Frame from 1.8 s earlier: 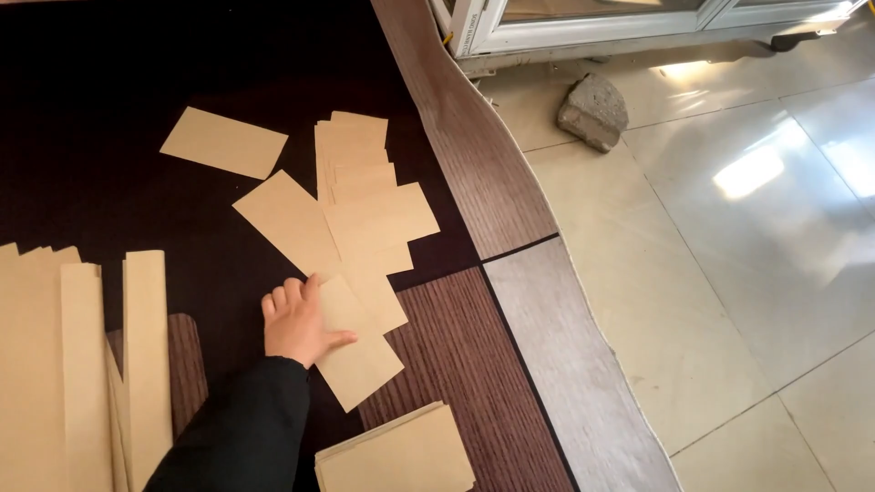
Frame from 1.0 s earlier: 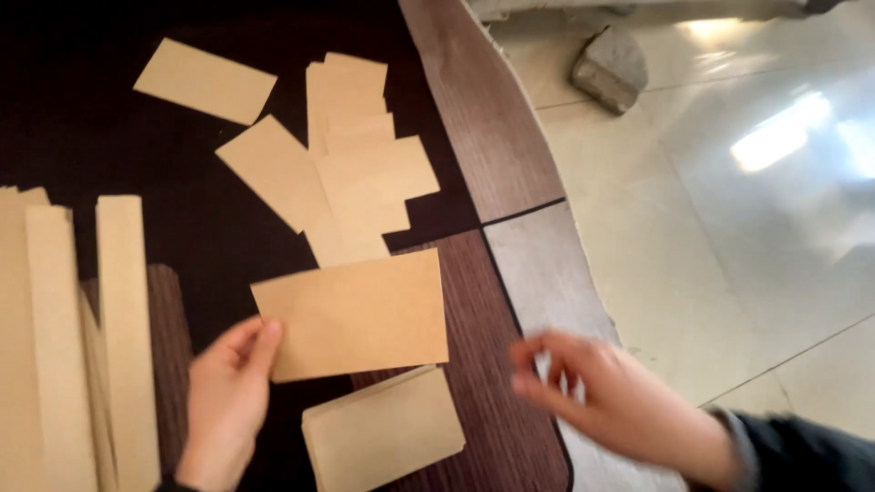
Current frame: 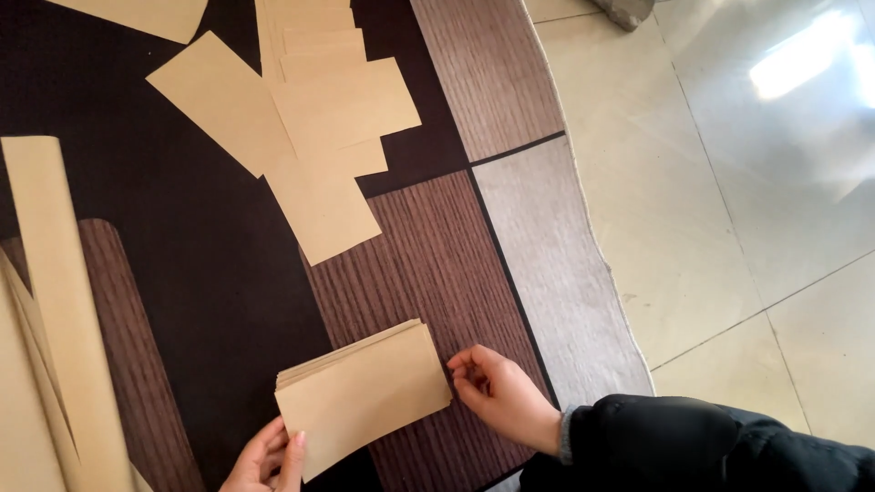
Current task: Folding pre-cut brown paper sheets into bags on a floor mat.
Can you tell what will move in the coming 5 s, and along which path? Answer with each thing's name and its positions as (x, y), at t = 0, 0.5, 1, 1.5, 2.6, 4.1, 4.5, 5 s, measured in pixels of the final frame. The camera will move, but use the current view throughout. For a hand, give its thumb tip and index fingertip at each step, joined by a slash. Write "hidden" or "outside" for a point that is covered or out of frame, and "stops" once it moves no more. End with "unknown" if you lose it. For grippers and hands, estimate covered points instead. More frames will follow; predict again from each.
brown paper sheet: (364, 399) (367, 394) (369, 396) (375, 392) (391, 385) (382, 377) stops
stack of brown paper sheets: (362, 394) (376, 395) (384, 395) (385, 393) (396, 387) (382, 375) stops
left hand: (296, 444)/(285, 422) (311, 455)/(279, 432) (316, 451)/(302, 415) (339, 444)/(309, 412) (374, 445)/(361, 337) (307, 320)/(276, 264) (331, 276)/(320, 232) (314, 266)/(317, 239)
right hand: (463, 385)/(454, 374) (458, 406)/(455, 361) (449, 406)/(439, 367) (458, 408)/(438, 367) (452, 417)/(389, 342) (486, 309)/(492, 266) (496, 325)/(505, 266) (488, 324)/(496, 265)

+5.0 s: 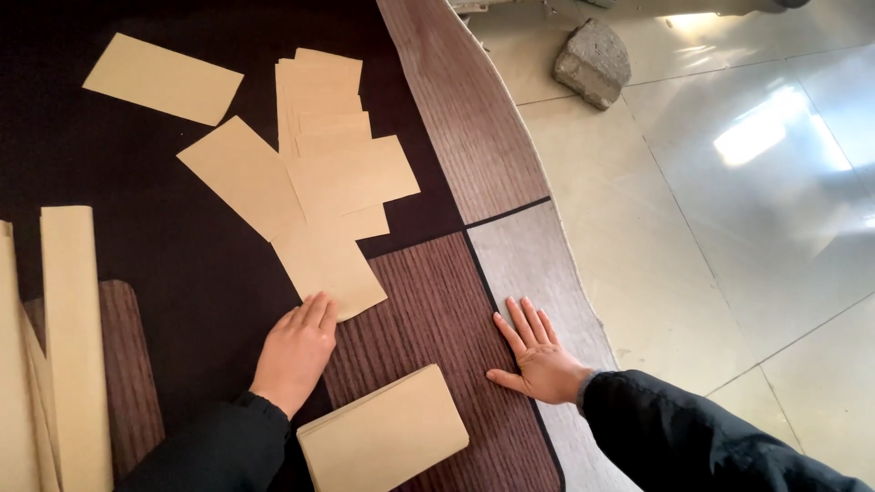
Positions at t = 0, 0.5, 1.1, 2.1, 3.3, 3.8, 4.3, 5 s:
brown paper sheet: (327, 265) (362, 261) (385, 424) (385, 444) (385, 444) (385, 444) hidden hidden
brown paper sheet: (241, 176) (241, 176) (241, 176) (241, 176) (257, 219) (318, 431) (428, 404) (405, 475)
left hand: (324, 325)/(328, 300) (318, 326)/(319, 310) (328, 485)/(323, 465) (315, 440)/(296, 465) (284, 279)/(279, 280) (299, 452)/(291, 450) (351, 462)/(340, 424) outside
right hand: (493, 373)/(497, 314) (482, 344)/(485, 307) (453, 394)/(446, 392) (487, 380)/(505, 334) (489, 386)/(506, 327) unknown

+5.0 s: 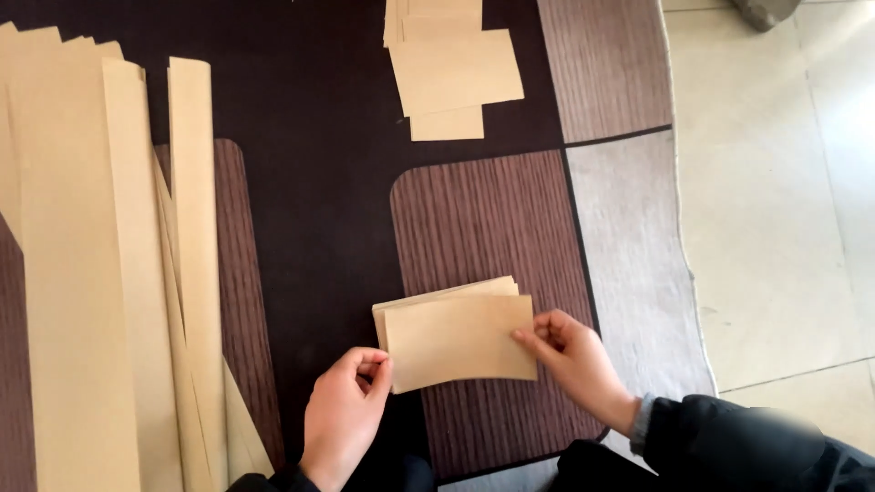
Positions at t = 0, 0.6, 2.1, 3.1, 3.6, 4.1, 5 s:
brown paper sheet: (458, 340) (444, 328) (453, 344) (459, 317) stops
brown paper sheet: (455, 72) (455, 72) (455, 72) (455, 72) (455, 72) (441, 62) (489, 96)
stack of brown paper sheets: (448, 303) (440, 330) (451, 347) (449, 332) stops
left hand: (387, 372)/(386, 367) (425, 389)/(403, 306) (429, 394)/(439, 308) (430, 391)/(442, 327) (404, 177)/(411, 172) (392, 103)/(398, 91) (416, 116)/(422, 101)
right hand: (520, 339)/(524, 341) (489, 349)/(520, 285) (500, 382)/(462, 296) (532, 364)/(545, 273) (562, 306)/(583, 251) (556, 312)/(575, 255) (552, 305)/(568, 249)

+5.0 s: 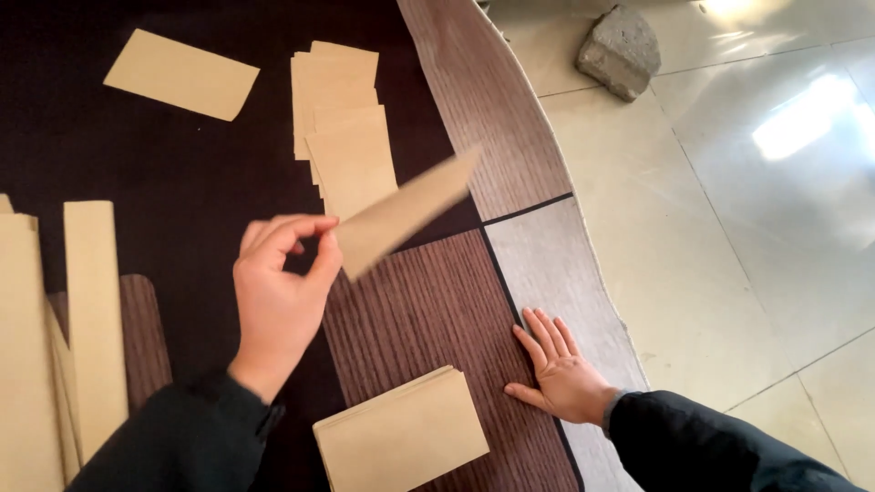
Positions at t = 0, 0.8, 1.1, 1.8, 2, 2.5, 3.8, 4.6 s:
brown paper sheet: (405, 213) (392, 456) (393, 455) (389, 447) (388, 450) (383, 452) (381, 463) (387, 439)
stack of brown paper sheets: (402, 432) (402, 432) (402, 432) (391, 440) (390, 441) (388, 442) (390, 446) (397, 423)
left hand: (329, 244)/(333, 230) (315, 468)/(317, 449) (316, 468)/(313, 452) outside/(313, 454) outside/(313, 455) outside/(313, 458) outside/(311, 455) (362, 476)/(323, 431)
right hand: (508, 386)/(515, 324) (479, 421)/(475, 408) (462, 465)/(478, 392) (461, 486)/(465, 397) (460, 488)/(463, 399) outside/(463, 399) (460, 488)/(468, 392) (469, 444)/(474, 372)

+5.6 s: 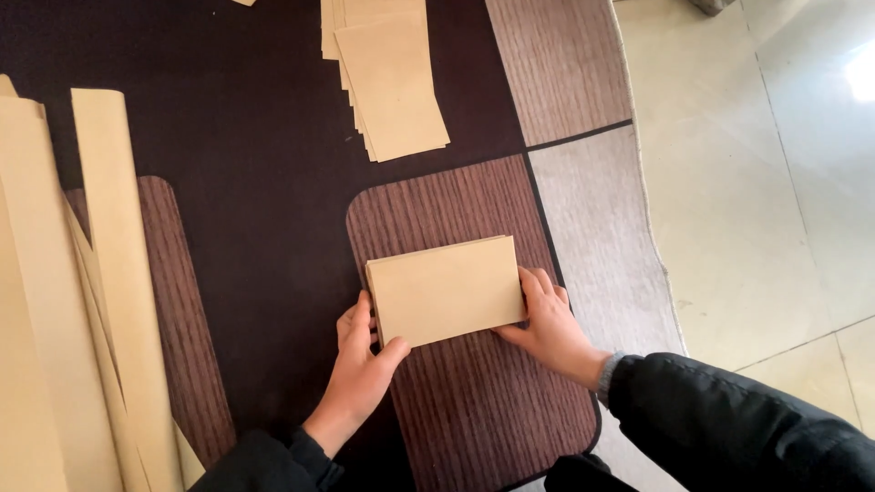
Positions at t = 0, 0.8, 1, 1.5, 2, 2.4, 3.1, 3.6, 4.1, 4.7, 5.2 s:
brown paper sheet: (446, 291) (472, 275) (472, 275) (472, 275) (472, 275) (472, 275) (472, 275) (472, 275) (472, 275) hidden hidden
brown paper sheet: hidden hidden hidden (372, 65) (427, 166) (457, 204) (468, 232) (458, 232) (427, 243) (436, 262) (440, 274)
pair of brown paper sheets: (391, 89) (391, 89) (391, 89) (375, 58) (423, 113) (441, 178) (492, 241) (512, 194) (557, 195) (566, 181) (566, 181)
left hand: (402, 341)/(365, 293) (369, 177)/(371, 164) (376, 150)/(379, 134) (367, 142)/(361, 149) (375, 160)/(379, 160) (399, 247)/(397, 234) (472, 325)/(467, 318) (436, 304)/(441, 287) (381, 295)/(396, 287) (378, 317)/(379, 307) (378, 328)/(387, 332)
right hand: (501, 328)/(512, 270) (527, 341)/(547, 280) (524, 344)/(543, 280) (524, 340)/(543, 276) (538, 323)/(549, 269) (554, 223)/(529, 208) (487, 316)/(489, 252) (559, 229)/(562, 199) (596, 230)/(613, 218) (488, 296)/(479, 287) (471, 323)/(459, 289)

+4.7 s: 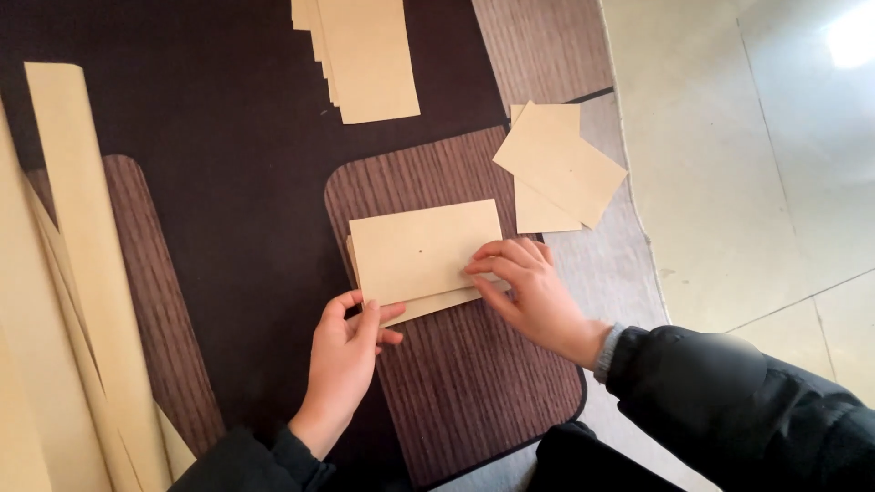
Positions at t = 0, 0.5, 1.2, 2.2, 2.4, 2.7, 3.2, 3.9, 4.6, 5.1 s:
brown paper sheet: (428, 251) (432, 263) (425, 269) stops
left hand: (371, 309)/(371, 298) (372, 319)/(380, 323) (408, 304)/(409, 277) (420, 306)/(410, 263) (420, 305)/(410, 262) (417, 303)/(411, 264) stops
right hand: (482, 283)/(472, 275) (465, 311)/(452, 277) (456, 307)/(451, 288) (423, 286)/(426, 278) (428, 286)/(434, 279) (532, 240)/(540, 243) (632, 240)/(615, 247) (666, 243)/(658, 250) (688, 249)/(675, 244) (676, 249)/(669, 246)

